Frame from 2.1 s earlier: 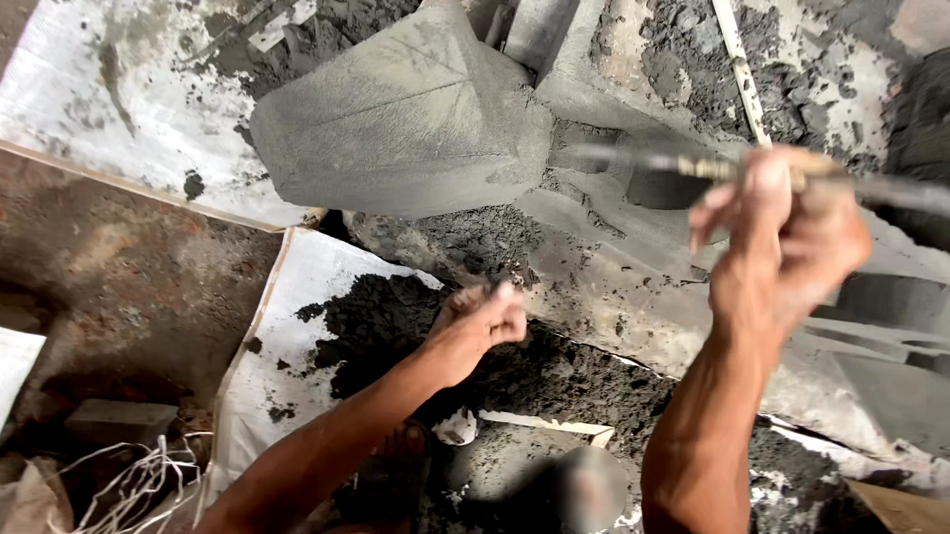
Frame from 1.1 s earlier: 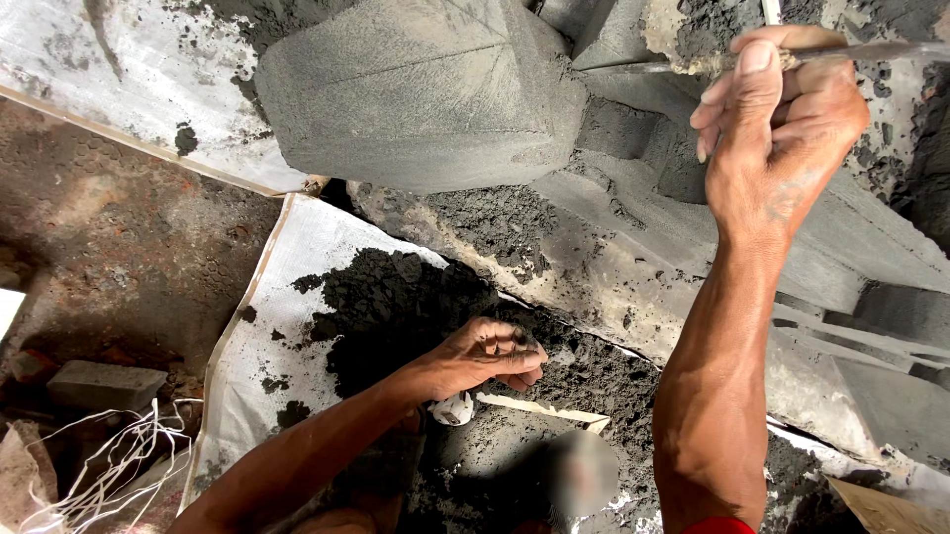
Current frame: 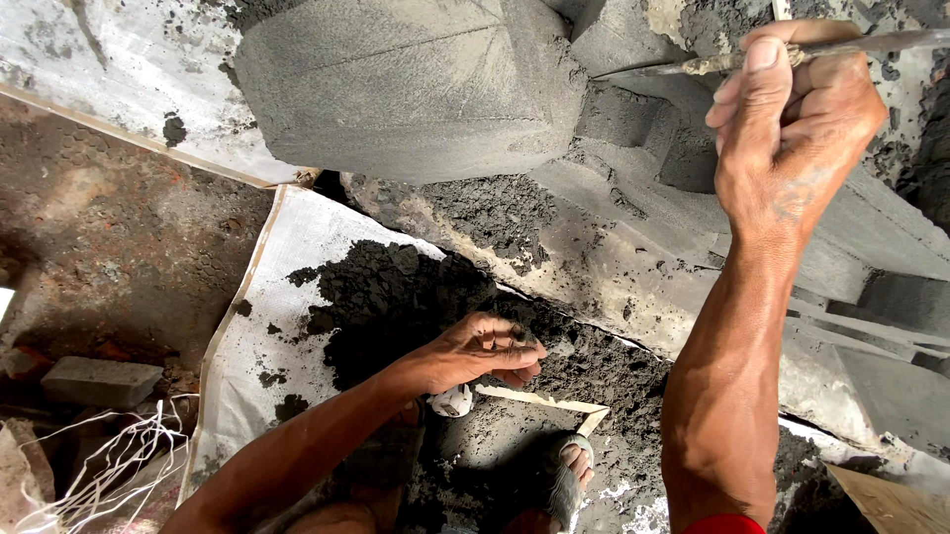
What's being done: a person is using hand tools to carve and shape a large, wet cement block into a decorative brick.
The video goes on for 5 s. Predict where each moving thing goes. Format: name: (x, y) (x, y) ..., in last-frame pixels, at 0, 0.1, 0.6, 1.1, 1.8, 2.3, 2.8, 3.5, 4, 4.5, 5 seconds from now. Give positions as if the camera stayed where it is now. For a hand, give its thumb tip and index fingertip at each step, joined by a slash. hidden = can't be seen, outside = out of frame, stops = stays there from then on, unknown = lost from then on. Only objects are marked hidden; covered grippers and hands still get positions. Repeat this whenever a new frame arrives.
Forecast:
double-ended metal carving knife: (764, 56) (759, 56) (822, 69) (896, 317) (578, 421) (575, 384) (602, 262) (612, 252) (625, 251) (590, 382) (619, 257)
left hand: (534, 361)/(546, 355) (534, 359)/(543, 359) (533, 359)/(544, 358) (526, 342)/(541, 337) (571, 280)/(576, 282) (580, 211)/(591, 226) (608, 215)/(610, 214) (634, 206)/(635, 203) (654, 202)/(649, 200) (640, 220)/(632, 235) (637, 220)/(627, 228)
right hand: (776, 38)/(751, 68) (776, 42)/(758, 75) (845, 48)/(788, 97) (870, 322)/(811, 305) (560, 388)/(581, 343) (570, 371)/(558, 353) (611, 250)/(624, 220) (619, 232)/(634, 200) (640, 233)/(649, 201) (593, 347)/(585, 328) (636, 249)/(654, 217)

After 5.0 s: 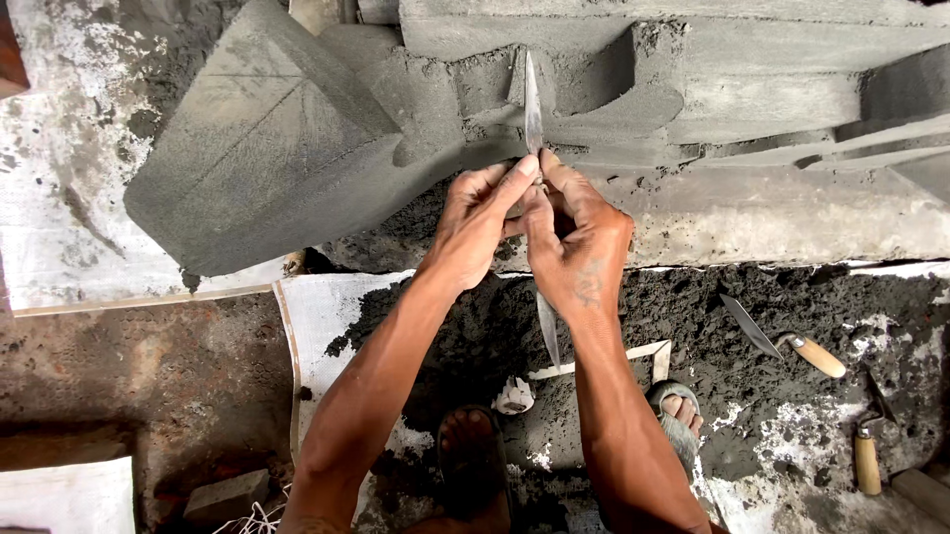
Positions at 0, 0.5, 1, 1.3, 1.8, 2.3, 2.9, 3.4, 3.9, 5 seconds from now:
double-ended metal carving knife: (540, 208) (546, 237) (542, 204) (543, 201) (547, 228) (544, 216) (547, 203) (553, 202) (589, 206) (583, 200)
left hand: (538, 166)/(548, 175) (529, 179)/(542, 184) (533, 174)/(544, 167) (537, 164)/(543, 156) (553, 171)/(554, 162) (555, 166)/(560, 164) (559, 152)/(557, 151) (559, 151)/(554, 152) (603, 150)/(595, 154) (588, 152)/(590, 157)
right hand: (543, 194)/(542, 158) (548, 220)/(537, 186) (542, 197)/(536, 156) (548, 186)/(544, 149) (557, 216)/(548, 189) (548, 205)/(544, 172) (549, 184)/(542, 159) (557, 182)/(549, 154) (586, 200)/(590, 173) (580, 188)/(586, 158)

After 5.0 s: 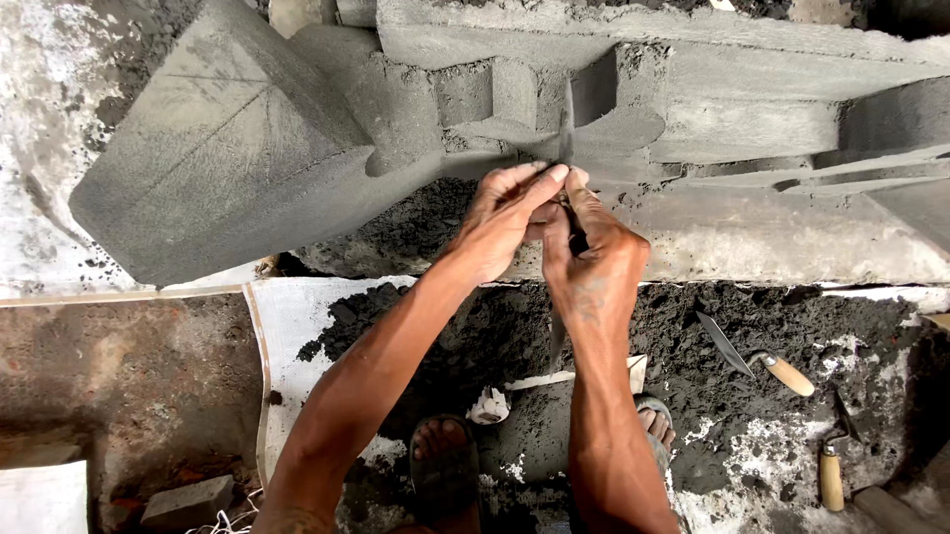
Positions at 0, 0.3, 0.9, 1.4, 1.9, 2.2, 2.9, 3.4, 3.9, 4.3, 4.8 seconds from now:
double-ended metal carving knife: (564, 220) (539, 216) (547, 225) (618, 347) outside outside outside outside outside (841, 23) (491, 399)
left hand: (571, 172)/(573, 174) (550, 167)/(548, 166) (561, 177)/(560, 183) (546, 257)/(555, 264) (507, 314)/(518, 322) (502, 357)/(512, 368) (506, 361)/(506, 378) (501, 363)/(505, 382) (498, 365)/(499, 381) (491, 364)/(500, 386) (464, 304)/(475, 304)
right hand: (561, 208)/(568, 178) (538, 208)/(543, 181) (546, 212)/(552, 188) (663, 379)/(617, 340) outside/(734, 32) outside/(665, 46) outside/(655, 42) outside/(649, 41) outside/(683, 38) (786, 16)/(819, 47) (512, 405)/(518, 370)

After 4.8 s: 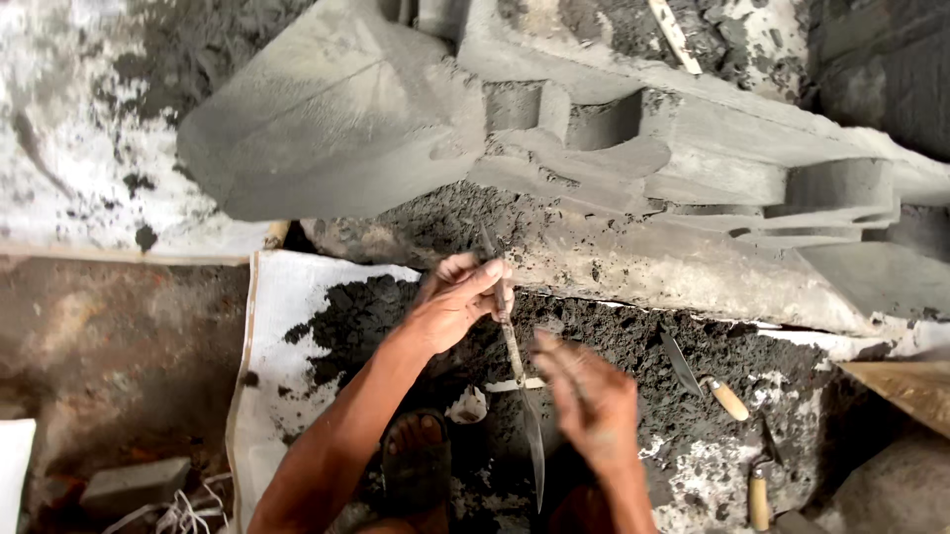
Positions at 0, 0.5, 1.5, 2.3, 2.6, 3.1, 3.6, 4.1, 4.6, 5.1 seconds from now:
double-ended metal carving knife: (515, 360) (559, 290) (533, 210) (534, 209) (535, 206) (536, 203) (525, 202) (521, 219) (531, 207) (514, 204)
left hand: (500, 275)/(510, 276) (525, 209)/(541, 204) (547, 166)/(550, 166) (551, 156)/(556, 164) (551, 152)/(552, 163) (554, 154)/(554, 164) (541, 155)/(545, 163) (529, 159)/(531, 166) (551, 160)/(558, 168) (529, 157)/(535, 155)
right hand: (532, 368)/(545, 334) (558, 283)/(559, 257) (547, 185)/(544, 159) (531, 188)/(538, 166) (530, 187)/(538, 165) (535, 186)/(538, 164) (534, 186)/(531, 159) (539, 213)/(526, 200) (534, 191)/(536, 176) (521, 183)/(518, 159)

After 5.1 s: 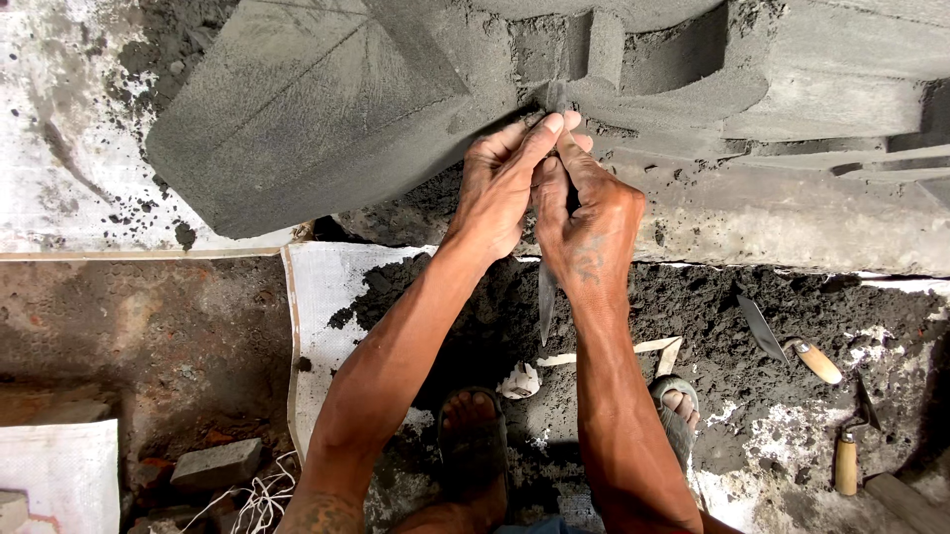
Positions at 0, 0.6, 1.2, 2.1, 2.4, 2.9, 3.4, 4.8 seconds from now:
double-ended metal carving knife: (551, 181) (570, 197) (543, 182) (547, 180) (543, 179) (569, 220) (543, 178) (566, 286)
left hand: (566, 117)/(574, 111) (576, 139)/(589, 140) (550, 119)/(558, 117) (540, 136)/(546, 133) (535, 122)/(544, 122) (535, 134)/(560, 153) (531, 135)/(542, 138) (498, 162)/(535, 173)
right hand: (557, 158)/(552, 127) (573, 180)/(568, 162) (549, 161)/(542, 127) (551, 160)/(548, 132) (539, 153)/(536, 124) (566, 217)/(564, 195) (541, 157)/(541, 123) (555, 287)/(551, 250)

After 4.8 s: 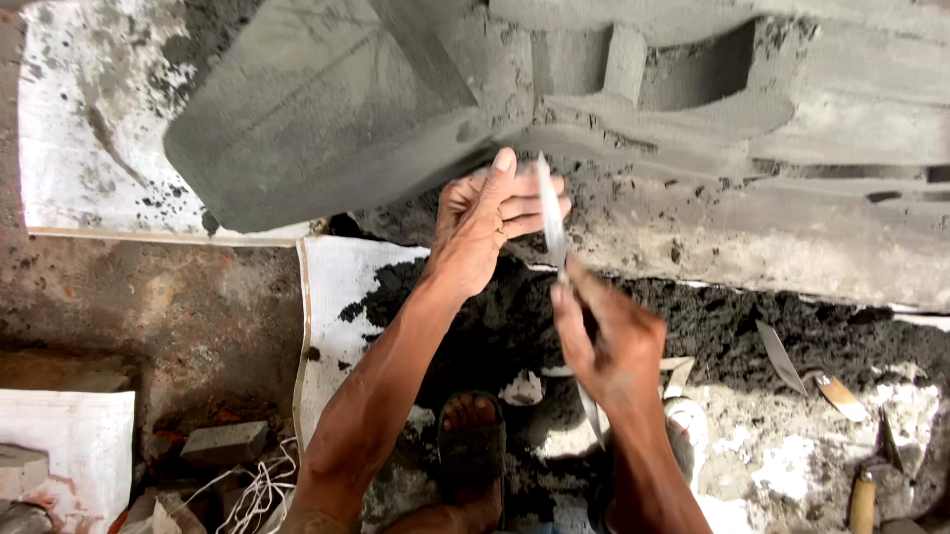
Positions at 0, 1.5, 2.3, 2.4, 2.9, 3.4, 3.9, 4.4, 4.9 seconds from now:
double-ended metal carving knife: (572, 297) (556, 301) (579, 328) (591, 326) (532, 359) (527, 368) (526, 374) (526, 372) (530, 380)
left hand: (509, 168)/(547, 180) (554, 161)/(567, 175) (535, 206)/(549, 210) (511, 198)/(547, 208) (530, 289)/(538, 293) (529, 301)/(530, 318) (530, 310)/(537, 317) (531, 309)/(537, 320) (534, 318)/(538, 331)
right hand: (560, 296)/(559, 259) (553, 283)/(558, 247) (562, 330)/(570, 287) (573, 331)/(577, 352) (511, 130)/(511, 13) (504, 115)/(494, 9) (511, 127)/(481, 28) (513, 119)/(487, 9) (510, 131)/(500, 60)

